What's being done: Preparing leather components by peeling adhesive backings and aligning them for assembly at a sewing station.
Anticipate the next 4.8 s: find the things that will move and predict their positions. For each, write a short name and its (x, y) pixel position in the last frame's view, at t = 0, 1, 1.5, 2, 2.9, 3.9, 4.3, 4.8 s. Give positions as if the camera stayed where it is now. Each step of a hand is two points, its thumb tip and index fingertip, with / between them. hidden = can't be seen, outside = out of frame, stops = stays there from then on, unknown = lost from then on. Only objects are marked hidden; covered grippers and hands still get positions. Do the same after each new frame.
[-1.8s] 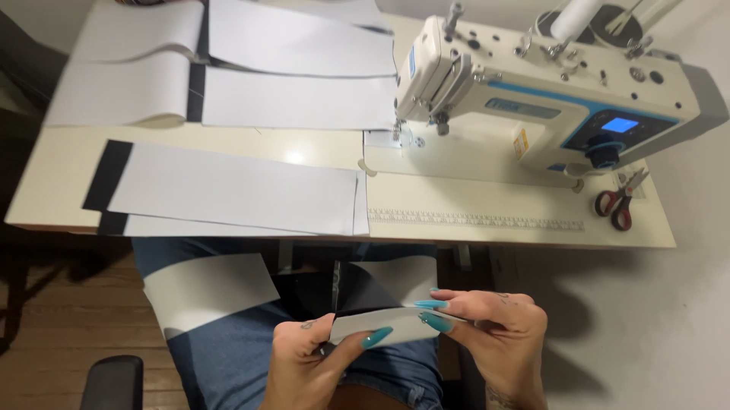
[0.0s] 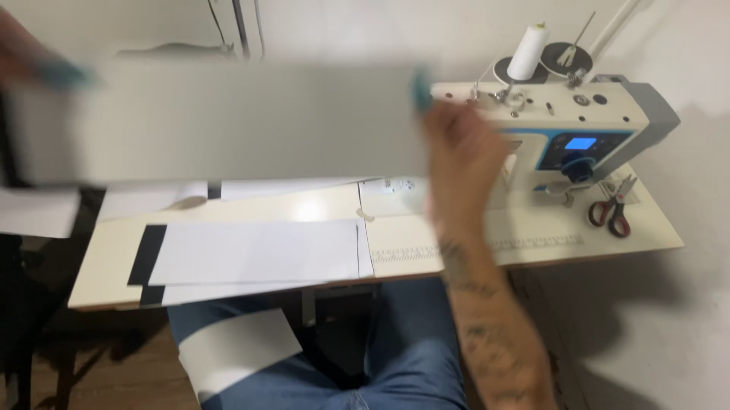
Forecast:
white and black leather strip: (222, 123) (279, 211) (283, 211) (279, 214) (270, 225) stops
left hand: (115, 133)/(119, 141) (368, 229)/(376, 208) (368, 230)/(378, 209) (369, 232)/(378, 212) (371, 235)/(377, 220) (367, 235)/(377, 219) (365, 231)/(375, 216) (363, 226)/(374, 211)
right hand: (456, 110)/(441, 106) (389, 203)/(395, 195) (396, 208)/(407, 200) (398, 207)/(406, 197) (456, 215)/(457, 204) (540, 210)/(558, 191) (542, 209)/(558, 190) (541, 213)/(553, 195)

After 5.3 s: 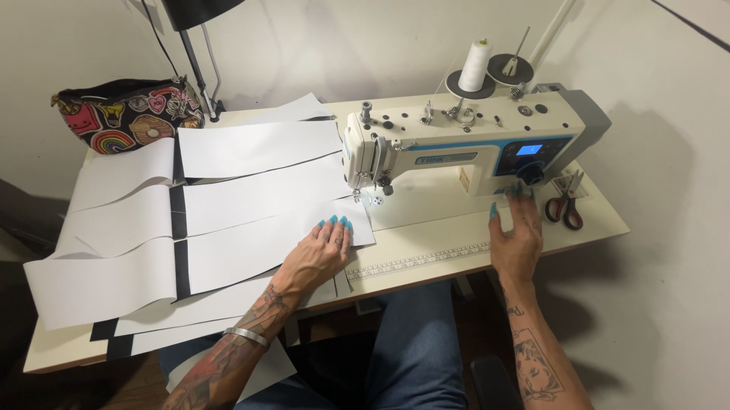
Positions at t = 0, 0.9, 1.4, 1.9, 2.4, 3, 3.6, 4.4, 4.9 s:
white and black leather strip: (240, 253) (247, 242) (248, 236) stops
white and black leather strip: (236, 202) (239, 189) stops
white and black leather strip: (237, 150) (230, 139) (226, 137) (228, 135) (225, 134) (225, 137) stops
left hand: (336, 247)/(345, 232) (329, 222)/(338, 206) (327, 210)/(335, 194) (330, 213)/(337, 196) (327, 204)/(333, 188) (328, 203)/(334, 188) (328, 203)/(335, 188) (255, 249)/(287, 233) (272, 328)/(282, 283)
right hand: (495, 213)/(507, 196) (496, 209)/(512, 187) (496, 209)/(510, 191) (495, 210)/(509, 191) (494, 217)/(502, 203) (493, 214)/(511, 190) (494, 214)/(513, 190) (484, 221)/(495, 207) (350, 312)/(338, 276)

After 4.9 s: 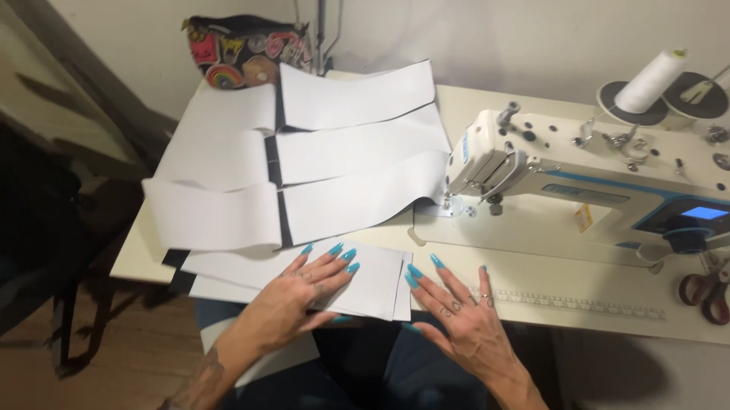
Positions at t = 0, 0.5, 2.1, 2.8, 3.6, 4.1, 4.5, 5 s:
white and black leather strip: (279, 273) (275, 278) hidden (231, 376) (329, 406) outside outside (355, 386)
short white leather piece: (274, 355) (274, 355) (244, 380) outside outside outside outside outside
left hand: (331, 314)/(354, 272) (354, 294)/(360, 271) unknown
right hand: (414, 327)/(413, 286) (391, 323)/(397, 282) (315, 369)/(320, 372) (365, 402)/(381, 405) outside (442, 391)/(432, 384) (430, 393)/outside outside

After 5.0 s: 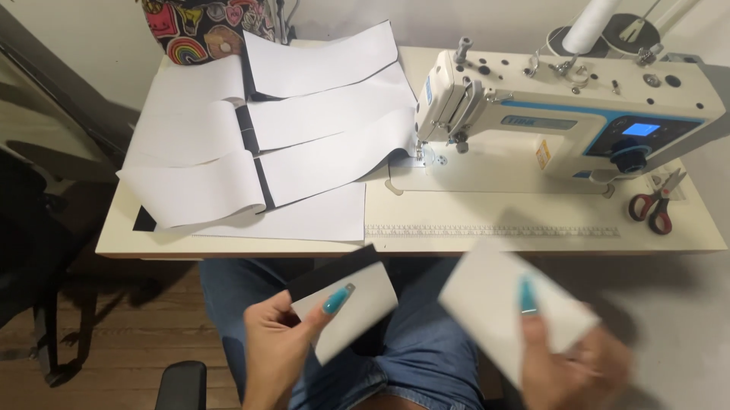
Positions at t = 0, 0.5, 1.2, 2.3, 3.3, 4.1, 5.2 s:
white and black leather strip: (340, 302) (367, 295) (388, 276) (363, 302) (381, 291) (368, 269) (360, 277)
short white leather piece: (513, 313) (384, 337) (399, 331) (501, 274) (396, 322) (367, 308) (372, 309)
left hand: (334, 299)/(312, 326) (366, 313)/(359, 331) (364, 308)/(376, 310) (362, 309)/(359, 340) (363, 308)/(381, 320) (344, 291)/(359, 295) (357, 299)/(352, 333)
right hand: (530, 301)/(541, 304) (362, 373)/(373, 364) (396, 299)/(405, 305) (420, 306)/(420, 299) (390, 315)/(413, 278) (389, 309)/(395, 295) (410, 296)/(419, 295)

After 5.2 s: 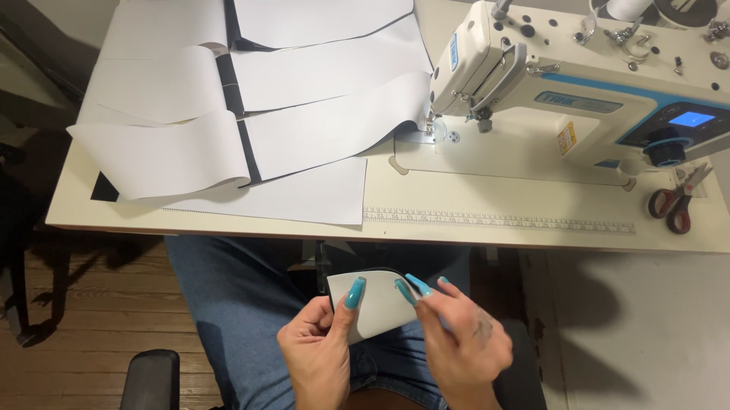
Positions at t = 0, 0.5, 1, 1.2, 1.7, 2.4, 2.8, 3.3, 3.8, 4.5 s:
white and black leather strip: (359, 268) (358, 260) (350, 258) (355, 258) (356, 255) (346, 258) (367, 231) (398, 169) (394, 209) (403, 222)
short white leather piece: (371, 305) (377, 304) (370, 302) (369, 297) (376, 293) (372, 300) (398, 221) (390, 202) (397, 229) (402, 243)
left hand: (354, 291)/(347, 328) (356, 288)/(351, 325) (343, 283)/(341, 318) (343, 283)/(342, 315) (352, 287)/(331, 327) (359, 285)/(361, 277) (388, 184)/(373, 199) (378, 194)/(377, 202) (377, 228)/(370, 234) (381, 232)/(382, 243)
right hand: (417, 295)/(428, 296) (403, 278)/(398, 269) (392, 287)/(415, 264) (385, 297)/(408, 290) (404, 277)/(418, 281) (388, 275)/(408, 261) (423, 180)/(414, 183) (414, 195)/(413, 189) (417, 217)/(435, 230) (429, 231)/(433, 233)

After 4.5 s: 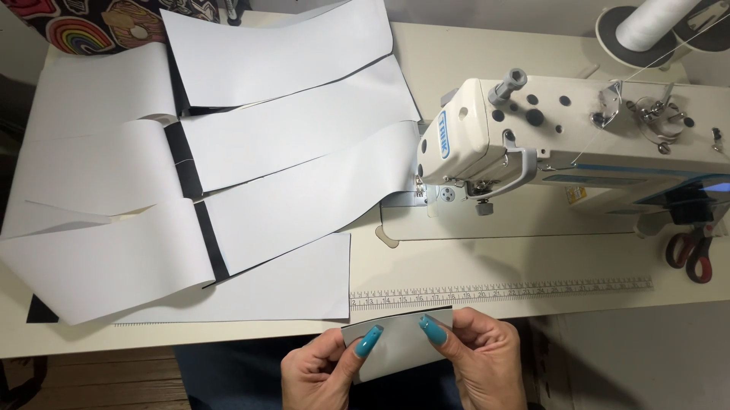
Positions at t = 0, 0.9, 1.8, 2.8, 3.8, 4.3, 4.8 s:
white and black leather strip: (397, 317) (398, 324) outside (266, 270) (259, 253) (262, 246) (257, 242)
short white leather piece: (397, 345) (398, 352) outside (300, 267) (291, 248) (291, 242) (292, 238)
left hand: (372, 336)/(374, 344) (373, 343)/(375, 341) outside (406, 301)/(422, 248) (379, 263)/(408, 227) (384, 263)/(416, 227) (389, 259)/(416, 226)
right hand: (427, 326)/(432, 326) (433, 332)/(434, 331) outside/(683, 393) (441, 249)/(463, 239) (445, 242)/(458, 227) (442, 241)/(460, 226) (458, 293)/(450, 262)

